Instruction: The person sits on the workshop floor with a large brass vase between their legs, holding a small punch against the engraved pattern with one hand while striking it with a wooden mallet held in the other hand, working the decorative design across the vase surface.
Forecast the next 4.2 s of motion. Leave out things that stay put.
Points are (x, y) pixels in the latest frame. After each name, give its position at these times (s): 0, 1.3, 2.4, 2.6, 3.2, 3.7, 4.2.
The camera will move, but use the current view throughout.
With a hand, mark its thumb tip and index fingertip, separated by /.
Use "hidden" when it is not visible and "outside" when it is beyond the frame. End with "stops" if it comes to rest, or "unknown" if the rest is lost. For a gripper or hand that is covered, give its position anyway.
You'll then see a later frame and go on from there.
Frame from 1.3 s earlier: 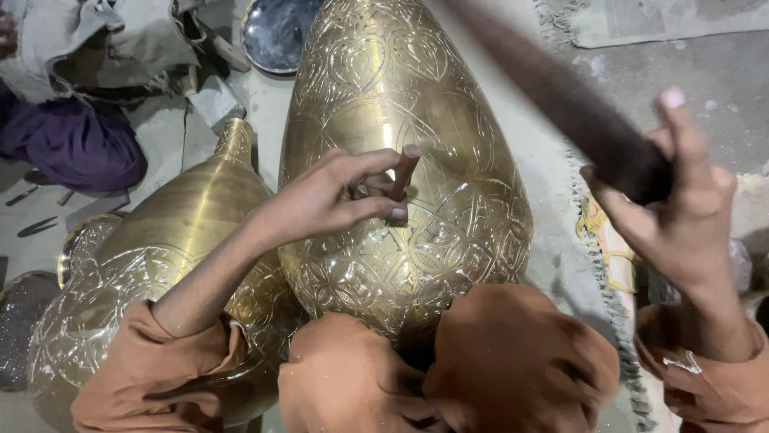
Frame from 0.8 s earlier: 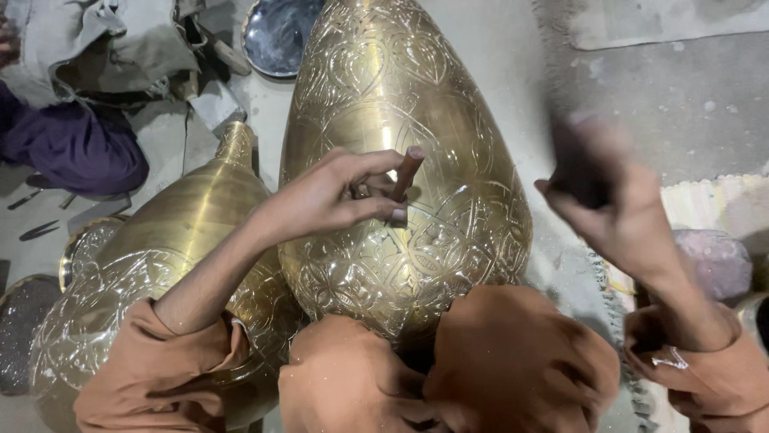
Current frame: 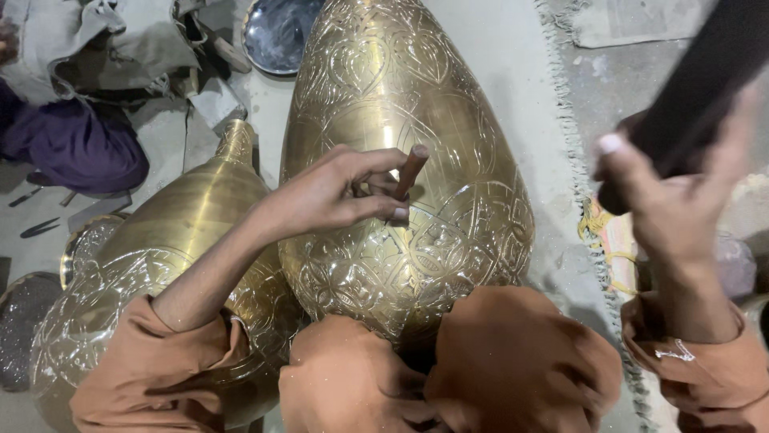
small reddish-brown metal punch: (410, 173) (414, 175) (420, 188) (422, 191) (425, 195) (428, 199) (259, 25)
dark wooden mallet stick: (694, 94) (562, 155) (617, 105) (600, 117) (595, 154) (548, 176) (589, 144)
left hand: (402, 210)/(411, 189) (403, 210)/(428, 178) (403, 214)/(433, 186) (403, 218)/(438, 185) (403, 220)/(439, 192) (405, 218)/(441, 197) (305, 59)/(292, 31)
right hand: (577, 167)/(651, 97) (537, 187)/(570, 130) (540, 209)/(593, 146) (542, 213)/(570, 161) (545, 210)/(570, 167) (545, 216)/(598, 185) (550, 235)/(570, 220)

